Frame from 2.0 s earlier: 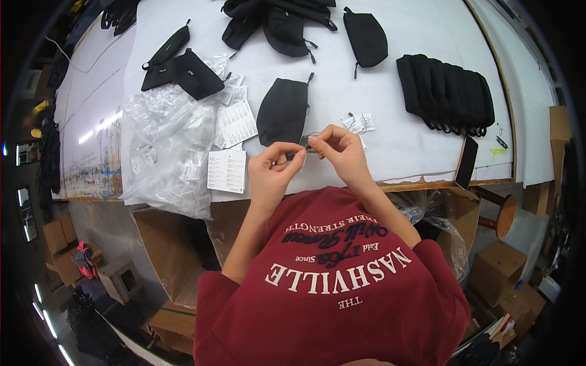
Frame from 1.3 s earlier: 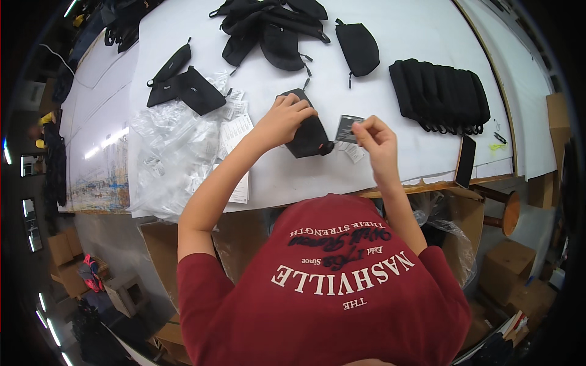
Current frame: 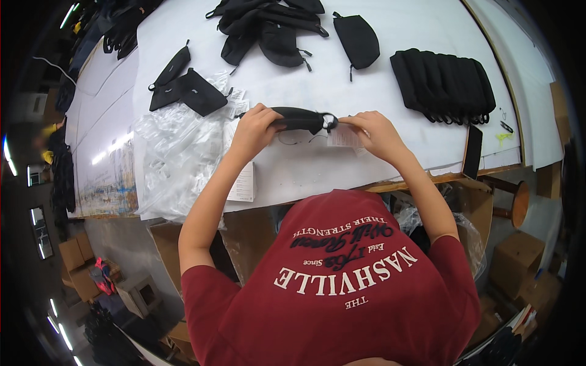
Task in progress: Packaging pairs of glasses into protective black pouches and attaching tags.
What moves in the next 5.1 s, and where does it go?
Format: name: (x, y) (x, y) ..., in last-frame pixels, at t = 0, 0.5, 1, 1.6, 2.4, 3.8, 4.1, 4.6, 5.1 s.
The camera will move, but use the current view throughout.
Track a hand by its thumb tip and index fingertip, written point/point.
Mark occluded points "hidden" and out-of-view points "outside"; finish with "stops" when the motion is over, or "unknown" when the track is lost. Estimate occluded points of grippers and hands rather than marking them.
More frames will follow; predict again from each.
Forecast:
black zippered pouch: (293, 119) (301, 112) (346, 164) (335, 162) (323, 166) (326, 143) (324, 146) (291, 129) (300, 120)
dark hang tag with string: (346, 131) (414, 99) (390, 99) (376, 97) hidden hidden hidden hidden hidden
left hand: (280, 128)/(279, 120) (285, 124)/(281, 115) (326, 179)/(319, 168) (315, 176)/(312, 164) (268, 142)/(263, 124) (328, 149)/(325, 135) (325, 142)/(325, 132) (285, 117)/(290, 110) (271, 122)/(281, 110)
right hand: (357, 135)/(346, 123) (411, 107)/(410, 109) (397, 98)/(388, 108) (378, 96)/(385, 116) (347, 183)/(351, 174) (356, 106)/(346, 100) (352, 108)/(356, 105) (324, 171)/(326, 167) (322, 158)/(323, 129)

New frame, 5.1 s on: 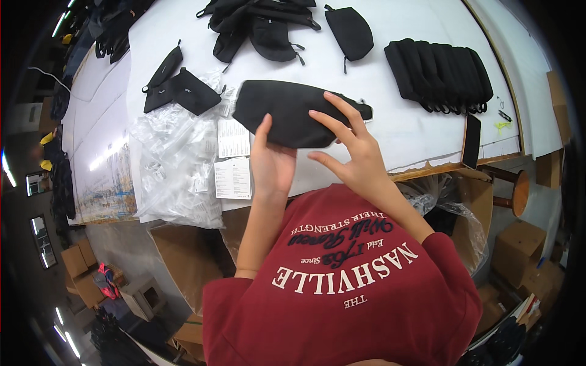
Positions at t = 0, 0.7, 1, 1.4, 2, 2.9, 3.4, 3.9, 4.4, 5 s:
black zippered pouch: (293, 113) (316, 115) (432, 51) (478, 81) (485, 75) stops
dark hang tag: hidden hidden hidden hidden (225, 161) (259, 162) (294, 155) (292, 162) (303, 183) (304, 143)
thin tag string: hidden hidden hidden (356, 119) (356, 119) (346, 118) (310, 135) (307, 139) (307, 160) (318, 150)
left hand: (265, 117)/(275, 104) (279, 121)/(271, 118) (232, 137)/(229, 127) (224, 177)/(202, 164) (213, 165)/(200, 166) (274, 159)/(257, 150) (304, 149)/(303, 144) (301, 156)/(299, 142) (301, 163)/(303, 164) (262, 115)/(256, 105)
right hand: (318, 151)/(318, 122) (346, 117)/(344, 109) (453, 73)/(453, 70) (488, 87)/(486, 93) (394, 100)/(396, 93) (365, 95)/(365, 97) (312, 142)/(300, 120) (310, 143)/(306, 130) (311, 164)/(313, 158) (316, 148)/(318, 150)

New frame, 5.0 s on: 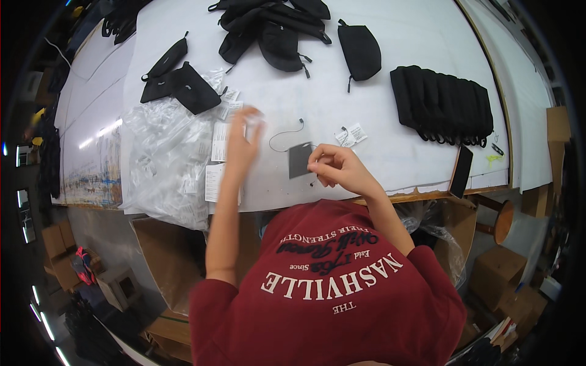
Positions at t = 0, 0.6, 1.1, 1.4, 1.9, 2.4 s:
black zippered pouch: (195, 90) (265, 134) (264, 137) (260, 142) (263, 147) (263, 147)
dark hang tag: (300, 160) (340, 150) (314, 169) (290, 161) (300, 185) (302, 166)
thin tag string: (312, 168) (353, 156) (310, 150) (280, 170) (292, 175) (301, 171)
left hand: (261, 125)/(256, 114) (235, 95)/(231, 91) (295, 177)/(299, 167) (279, 181)/(273, 173) (255, 167)/(255, 163) (294, 176)/(293, 172)
right hand: (311, 167)/(313, 169) (355, 149)/(353, 151) (322, 163)/(323, 163) (291, 176)/(288, 169) (310, 172)/(310, 164) (308, 169)/(311, 168)

